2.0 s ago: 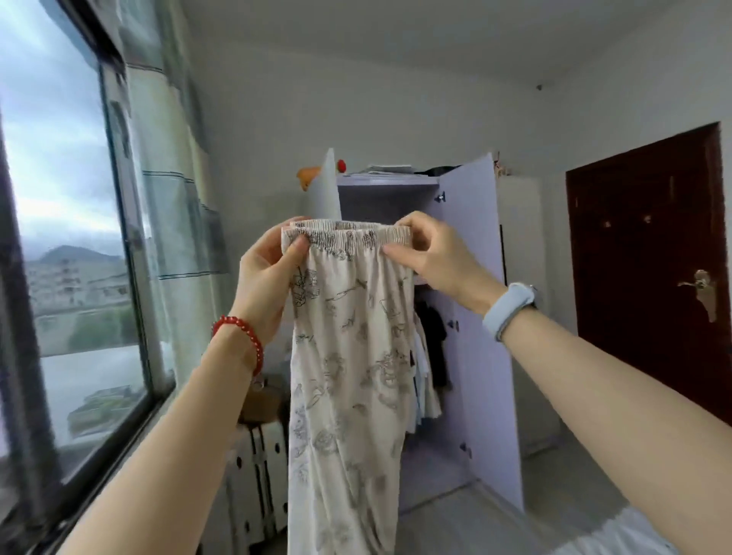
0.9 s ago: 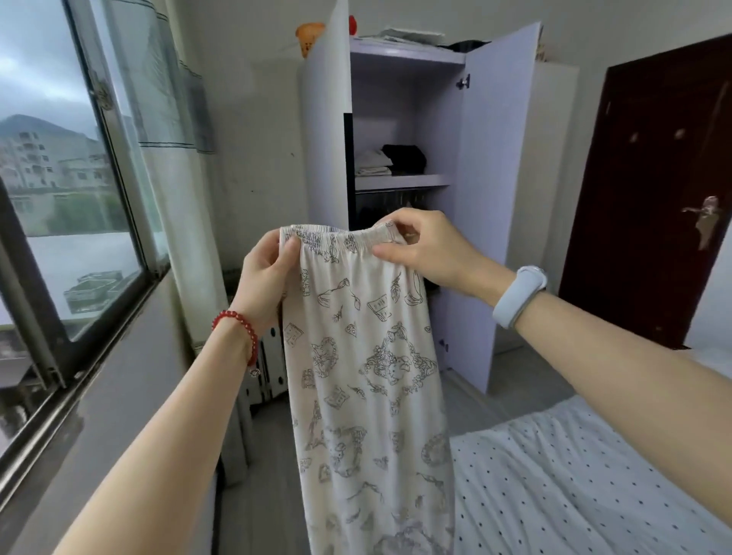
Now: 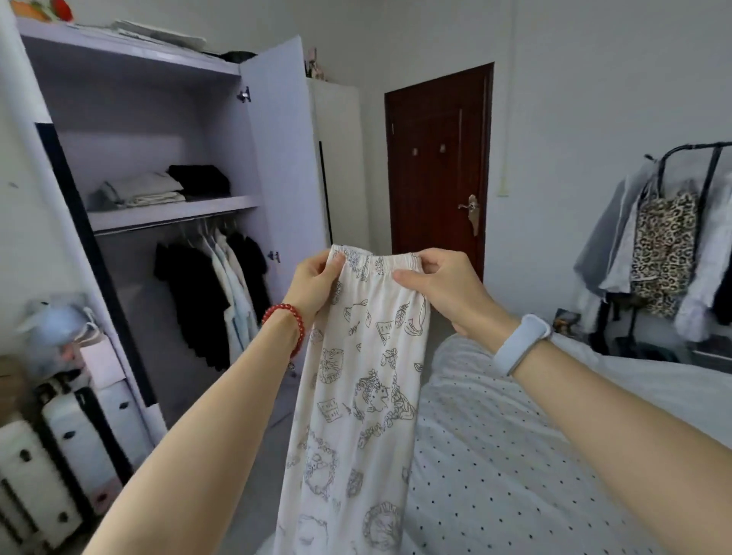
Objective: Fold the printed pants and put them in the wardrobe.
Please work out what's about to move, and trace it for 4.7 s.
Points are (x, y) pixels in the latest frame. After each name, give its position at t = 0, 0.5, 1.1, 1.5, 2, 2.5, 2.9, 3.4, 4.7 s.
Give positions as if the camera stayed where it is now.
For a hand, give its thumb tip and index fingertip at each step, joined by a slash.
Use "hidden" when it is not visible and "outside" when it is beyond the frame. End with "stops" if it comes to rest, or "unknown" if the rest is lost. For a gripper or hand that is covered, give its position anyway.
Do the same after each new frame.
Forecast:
white printed pants: (355, 400) (457, 412) (453, 453) (431, 505) (445, 505) (443, 511) (448, 484) (462, 473) (436, 545)
left hand: (342, 255)/(354, 263) (460, 331)/(460, 339) (453, 388)/(455, 381) (423, 459)/(431, 454) (449, 455)/(452, 444) (447, 446)/(455, 435) (450, 430)/(447, 426) (464, 409)/(463, 409) (445, 491)/(443, 470)
right hand: (392, 276)/(393, 276) (499, 347)/(506, 357) (490, 404)/(490, 395) (470, 484)/(467, 478) (466, 472)/(469, 457) (495, 468)/(502, 461) (505, 450)/(508, 449) (519, 425)/(520, 426) (455, 533)/(458, 507)

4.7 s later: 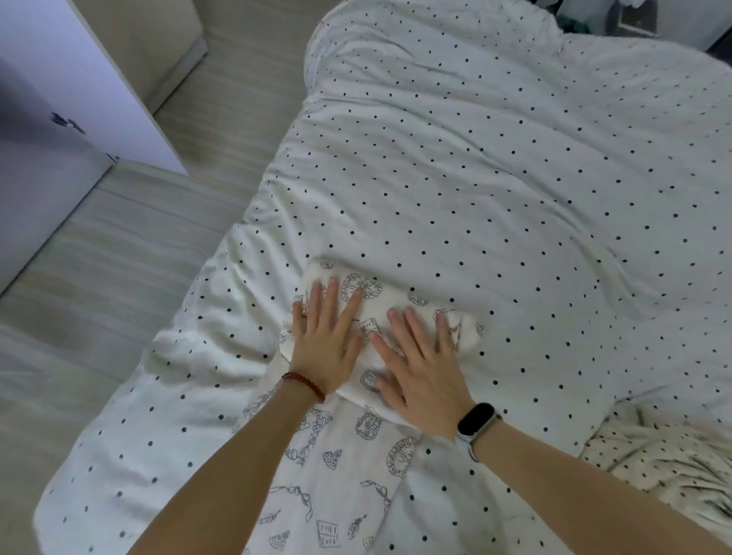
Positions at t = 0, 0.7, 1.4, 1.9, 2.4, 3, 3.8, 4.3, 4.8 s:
white printed pants: (355, 406) (347, 395) (402, 319) (370, 386) (381, 385) (376, 379) (411, 346) (398, 371) (402, 372)
left hand: (360, 325)/(354, 288) (358, 300)/(361, 285) (403, 206)/(407, 185) (326, 335)/(353, 316) (391, 306)/(394, 268) (380, 285)/(397, 262) (348, 345)/(366, 336) (378, 369)/(371, 333) (371, 341)/(332, 327)
right hand: (381, 379)/(381, 336) (430, 316)/(431, 307) (515, 235)/(517, 215) (438, 399)/(428, 367) (411, 364)/(410, 324) (450, 307)/(454, 291) (450, 396)/(447, 363) (426, 392)/(422, 361) (441, 376)/(473, 348)

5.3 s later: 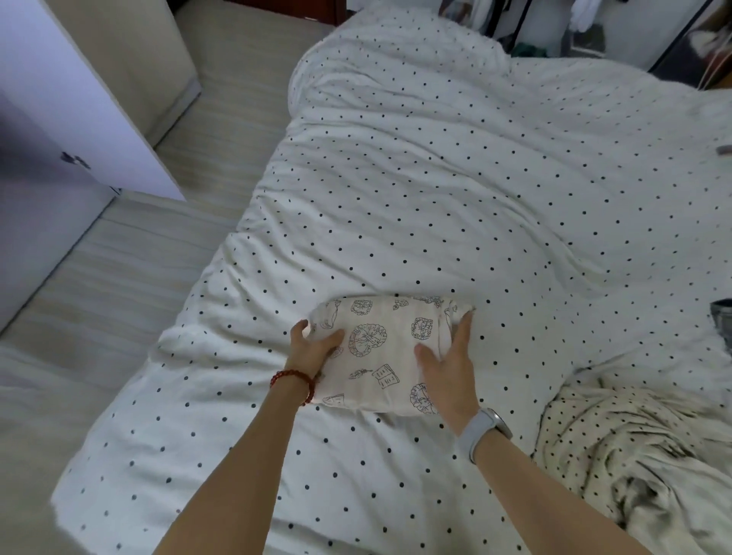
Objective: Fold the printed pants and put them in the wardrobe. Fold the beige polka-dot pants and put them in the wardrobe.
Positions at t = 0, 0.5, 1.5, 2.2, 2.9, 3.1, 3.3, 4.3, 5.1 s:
white printed pants: (377, 355) (207, 338) hidden hidden hidden hidden hidden hidden hidden
left hand: (344, 333)/(311, 319) (137, 349)/(109, 309) unknown
right hand: (421, 341)/(466, 305) (263, 319)/(272, 266) unknown

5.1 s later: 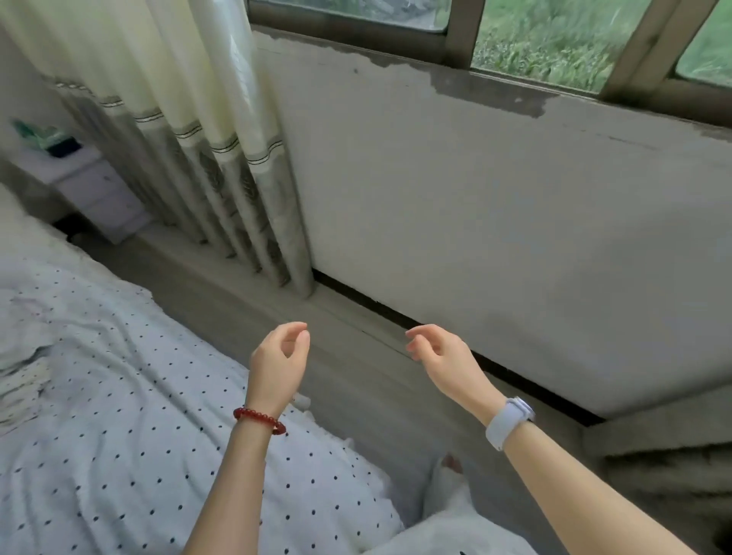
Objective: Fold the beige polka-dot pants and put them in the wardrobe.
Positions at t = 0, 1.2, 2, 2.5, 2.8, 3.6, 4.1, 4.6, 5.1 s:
beige polka-dot pants: hidden outside outside outside outside outside outside outside (10, 170)
left hand: (302, 332)/(307, 323) (6, 313)/(2, 314) outside outside outside outside outside outside outside
right hand: (417, 336)/(402, 334) (87, 243)/(86, 258) outside outside outside outside/(38, 367) outside outside outside

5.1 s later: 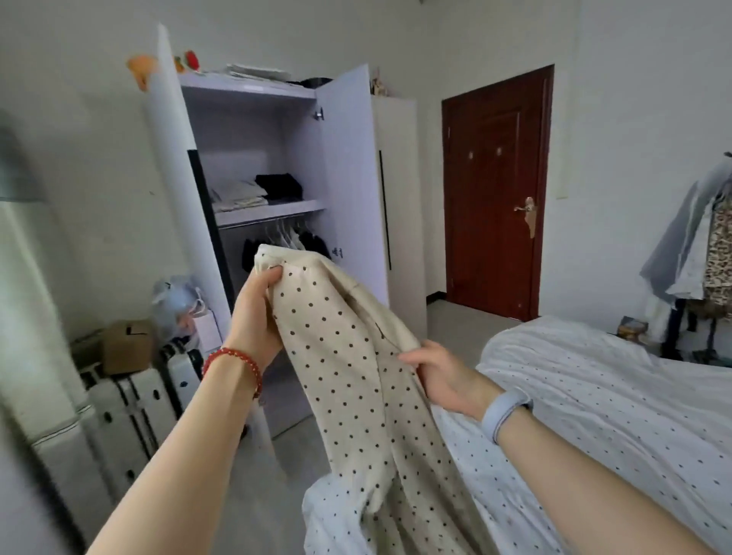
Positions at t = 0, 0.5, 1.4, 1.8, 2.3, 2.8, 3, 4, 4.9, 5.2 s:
beige polka-dot pants: (366, 406) (262, 329) (255, 453) (243, 465) (211, 468) (229, 503) (245, 503) (251, 502) (216, 466) (198, 480)
left hand: (281, 268)/(295, 261) (136, 212)/(150, 215) (143, 344)/(155, 334) (152, 350)/(164, 342) (143, 350)/(158, 338) (126, 384)/(130, 390) (145, 390)/(152, 400) (240, 408)/(218, 392) (142, 341)/(147, 338) (125, 368)/(139, 370)
right hand: (396, 361)/(377, 348) (284, 175)/(290, 184) (295, 375)/(301, 360) (292, 394)/(285, 398) (298, 408)/(301, 431) (316, 393)/(309, 400) (307, 391)/(301, 401) (229, 372)/(231, 369) (216, 335)/(231, 349) (177, 338)/(194, 345)

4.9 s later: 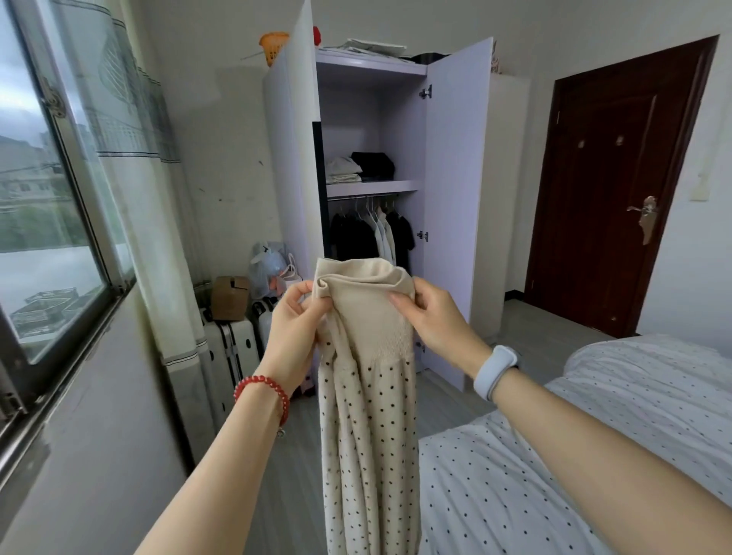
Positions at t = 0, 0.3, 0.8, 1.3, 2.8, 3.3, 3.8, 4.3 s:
beige polka-dot pants: (368, 412) (353, 421) (350, 372) (479, 317) (683, 467) (653, 500) (648, 514) (660, 493)
left hand: (327, 288)/(330, 286) (306, 310)/(316, 313) (299, 231)/(310, 251) (474, 178)/(473, 199) (693, 405)/(695, 405) (651, 479)/(660, 484) (668, 460)/(669, 463) (664, 441)/(654, 432)
right hand: (388, 292)/(396, 307) (359, 289)/(370, 299) (370, 244)/(368, 251) (542, 192)/(541, 205) outside (707, 500)/(700, 498) (712, 488)/(730, 482) (724, 472)/(726, 470)

